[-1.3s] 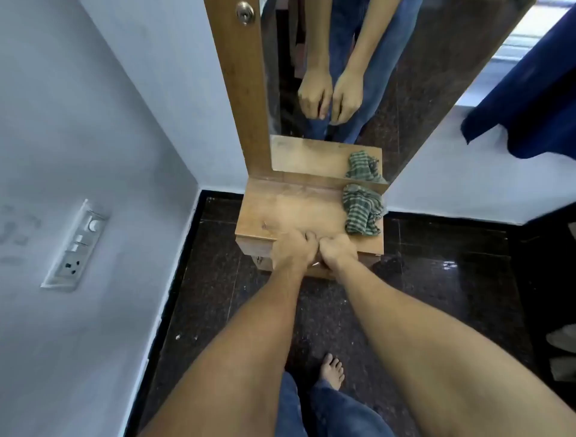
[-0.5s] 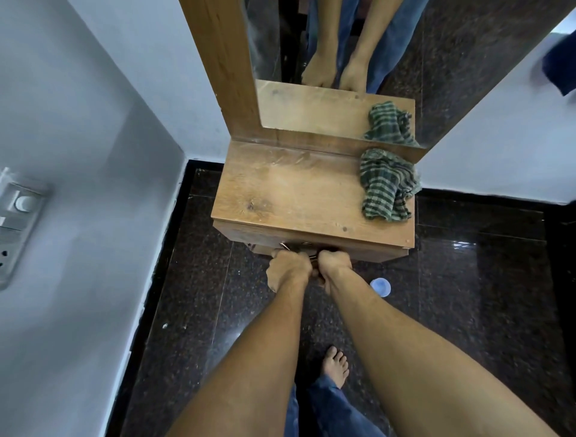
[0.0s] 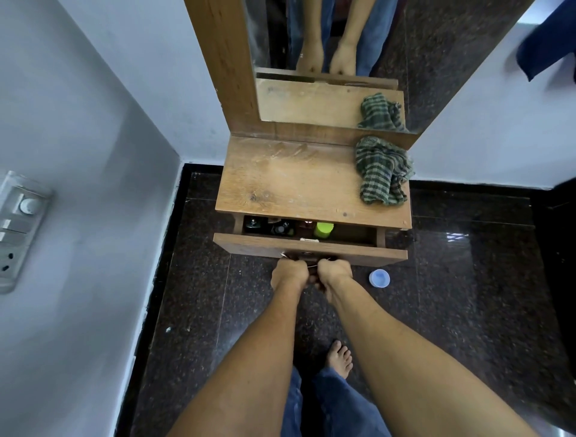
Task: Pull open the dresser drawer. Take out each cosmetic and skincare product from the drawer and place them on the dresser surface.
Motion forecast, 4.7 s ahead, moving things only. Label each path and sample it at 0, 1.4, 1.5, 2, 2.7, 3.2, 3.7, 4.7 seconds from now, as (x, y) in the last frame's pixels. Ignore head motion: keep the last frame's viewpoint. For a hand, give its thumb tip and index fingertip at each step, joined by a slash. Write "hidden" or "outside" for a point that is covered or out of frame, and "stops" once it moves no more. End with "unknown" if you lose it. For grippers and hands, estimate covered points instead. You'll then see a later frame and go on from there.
wooden dresser drawer: (310, 245) (308, 275) (308, 278) (307, 292) (306, 323) (296, 325) stops
pink Vaseline tube: hidden outside outside outside outside outside (266, 419) (273, 320)
left hand: (300, 266)/(307, 272) (295, 296)/(309, 305) (292, 301)/(307, 309) (287, 323)/(300, 338) (294, 354)/(288, 374) (297, 257)/(292, 247) (279, 239)/(280, 227) (256, 233)/(249, 220)
right hand: (321, 268)/(313, 269) (319, 296)/(308, 300) (318, 302)/(307, 303) (320, 322)/(307, 327) (309, 361)/(308, 379) (311, 253)/(305, 249) (294, 236)/(291, 225) (307, 260)/(310, 236)

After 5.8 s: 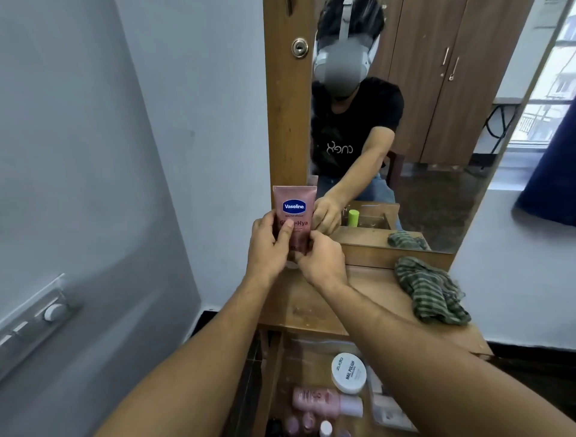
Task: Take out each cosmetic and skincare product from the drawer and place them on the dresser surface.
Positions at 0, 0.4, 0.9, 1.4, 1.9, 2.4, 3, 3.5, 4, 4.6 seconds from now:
pink Vaseline tube: (294, 219) (287, 227) (288, 242) stops
pink bottle with white cap: (326, 402) (326, 402) (326, 402) (326, 402) (322, 393) (301, 273) (288, 258) (284, 258) stops
dark nail polish with white cap: (326, 430) (326, 430) (326, 430) (326, 430) (326, 430) (326, 430) (326, 430) (326, 430) (326, 430) (318, 380)
left hand: (289, 218)/(281, 209) (289, 239)/(276, 226) (275, 261)/(262, 245) (287, 282)/(279, 270) (282, 282)/(280, 271) (302, 296)/(288, 268) (287, 268)/(279, 272) (299, 270)/(276, 278) (269, 301)/(260, 298) (266, 294)/(262, 288)
right hand: (293, 252)/(299, 243) (287, 258)/(296, 250) (311, 341)/(309, 335) (344, 410)/(330, 377) (342, 405)/(336, 375) (312, 252)/(308, 244) (292, 252)/(283, 228) (305, 271)/(309, 253) (319, 413)/(316, 406) (320, 375)/(321, 363)

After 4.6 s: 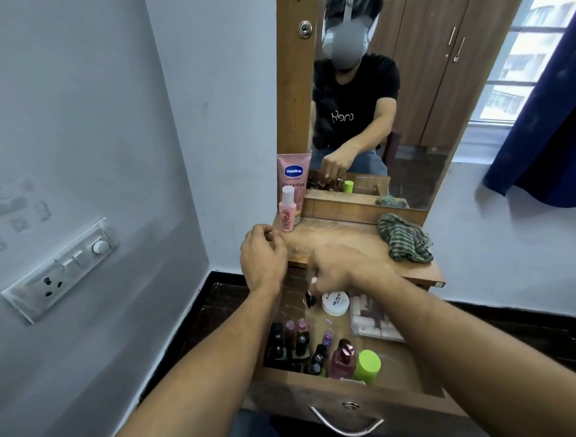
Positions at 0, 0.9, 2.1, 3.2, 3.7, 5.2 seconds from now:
dark nail polish with white cap: (311, 294) (282, 227) (285, 225) hidden hidden hidden
pink glass perfume bottle: (343, 362) (343, 362) (345, 362) (279, 225) (280, 229) (282, 217)
lime green bottle: (366, 367) (366, 367) (366, 367) (366, 367) (366, 367) (342, 268)
left hand: (272, 232)/(269, 228) (291, 225)/(279, 230) (302, 251)/(281, 236) (292, 234)/(274, 234) (294, 238)/(274, 238) (287, 259)/(268, 235)
right hand: (312, 289)/(313, 282) (283, 214)/(289, 209) (348, 358)/(348, 343) (280, 209)/(283, 200) (282, 215)/(291, 202) (335, 263)/(349, 253)

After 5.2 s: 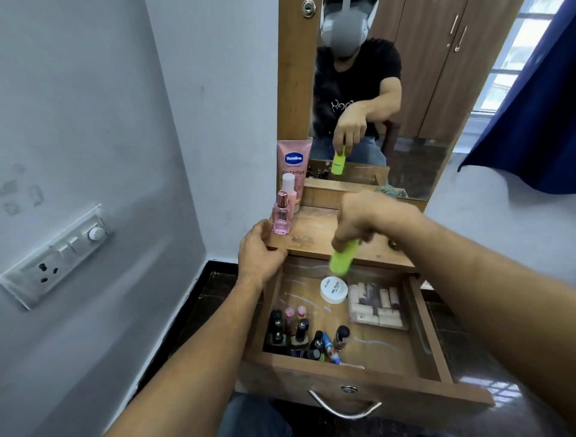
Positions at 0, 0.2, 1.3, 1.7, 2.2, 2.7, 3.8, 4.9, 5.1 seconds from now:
lime green bottle: (343, 256) (299, 216) (279, 223) stops
clear nail polish with black cap: (341, 337) (341, 337) (341, 337) (341, 338) (322, 264) (309, 196) stops
blue lip balm with purple cap: (330, 349) (330, 349) (330, 349) (330, 349) (330, 349) (330, 349) (330, 349) (320, 203) (310, 202)
left hand: (287, 247)/(268, 222) (299, 248)/(270, 225) (297, 237)/(272, 230) (302, 242)/(272, 227) (299, 233)/(272, 226) (297, 235)/(271, 226) (301, 242)/(267, 222) (310, 245)/(278, 225) (310, 245)/(271, 220)
right hand: (336, 250)/(350, 241) (293, 208)/(304, 194) (316, 266)/(321, 260) (343, 346)/(345, 325) (322, 253)/(329, 250) (308, 188)/(315, 186) (340, 321)/(341, 322) (313, 207)/(325, 204) (304, 208)/(312, 205)

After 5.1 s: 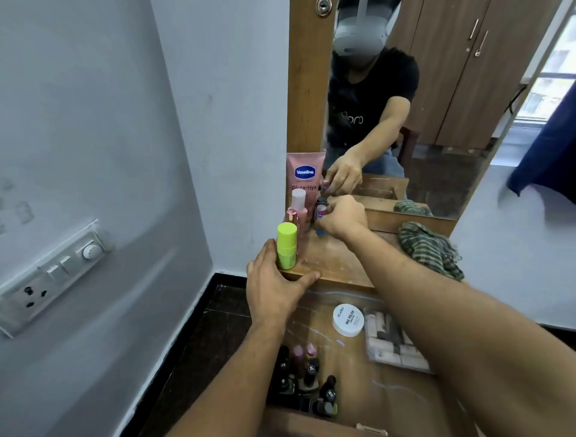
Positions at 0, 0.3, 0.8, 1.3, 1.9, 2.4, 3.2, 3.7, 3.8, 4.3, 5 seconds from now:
yellow lip balm with pink cap: (311, 352) (311, 352) (311, 352) (311, 352) (311, 352) (310, 350) (309, 224) (308, 228) stops
left hand: (321, 272)/(277, 241) (321, 271)/(274, 237) (321, 272)/(278, 240) (314, 276)/(271, 247) (309, 280)/(268, 237) (309, 281)/(269, 237) (307, 278)/(267, 238) (307, 279)/(268, 238) (307, 279)/(268, 238) (299, 284)/(266, 237) (306, 283)/(272, 242)
right hand: (315, 227)/(324, 223) (307, 219)/(319, 220) (304, 223)/(323, 222) (325, 309)/(326, 304) (322, 349)/(309, 347) (311, 357)/(306, 346) (308, 214)/(317, 223) (307, 225)/(319, 228) (313, 234)/(319, 237) (298, 351)/(301, 337) (296, 336)/(304, 331)

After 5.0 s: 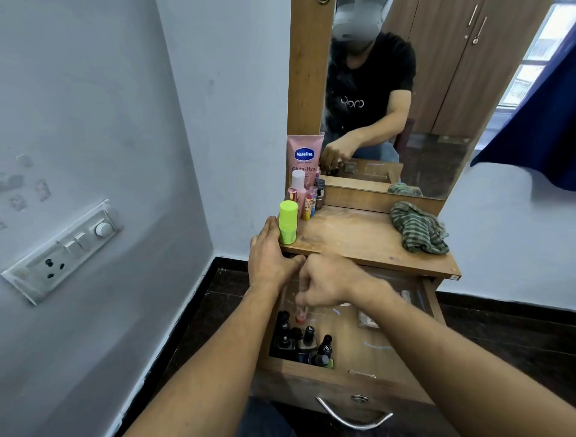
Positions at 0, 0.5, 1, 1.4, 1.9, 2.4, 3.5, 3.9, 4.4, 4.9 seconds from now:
red lip balm with pink cap: (301, 312) (309, 201) (301, 208) stops
dark nail polish with black cap: (283, 321) (283, 321) (283, 321) (283, 321) (283, 321) (284, 319) (306, 215) stops
left hand: (306, 256)/(274, 220) (306, 254)/(271, 216) (306, 254)/(272, 215) (305, 255)/(272, 217) (291, 259)/(270, 217) (291, 258)/(273, 216) (287, 256)/(273, 218) (286, 259)/(275, 219) (288, 259)/(275, 221) (282, 259)/(275, 220)
right hand: (297, 301)/(304, 297) (313, 189)/(313, 193) (302, 197)/(309, 199) (309, 207)/(312, 212) (286, 310)/(298, 310) (287, 311)/(293, 316) (296, 197)/(315, 202) (299, 205)/(313, 210) (306, 234)/(311, 237) (285, 330)/(284, 323)

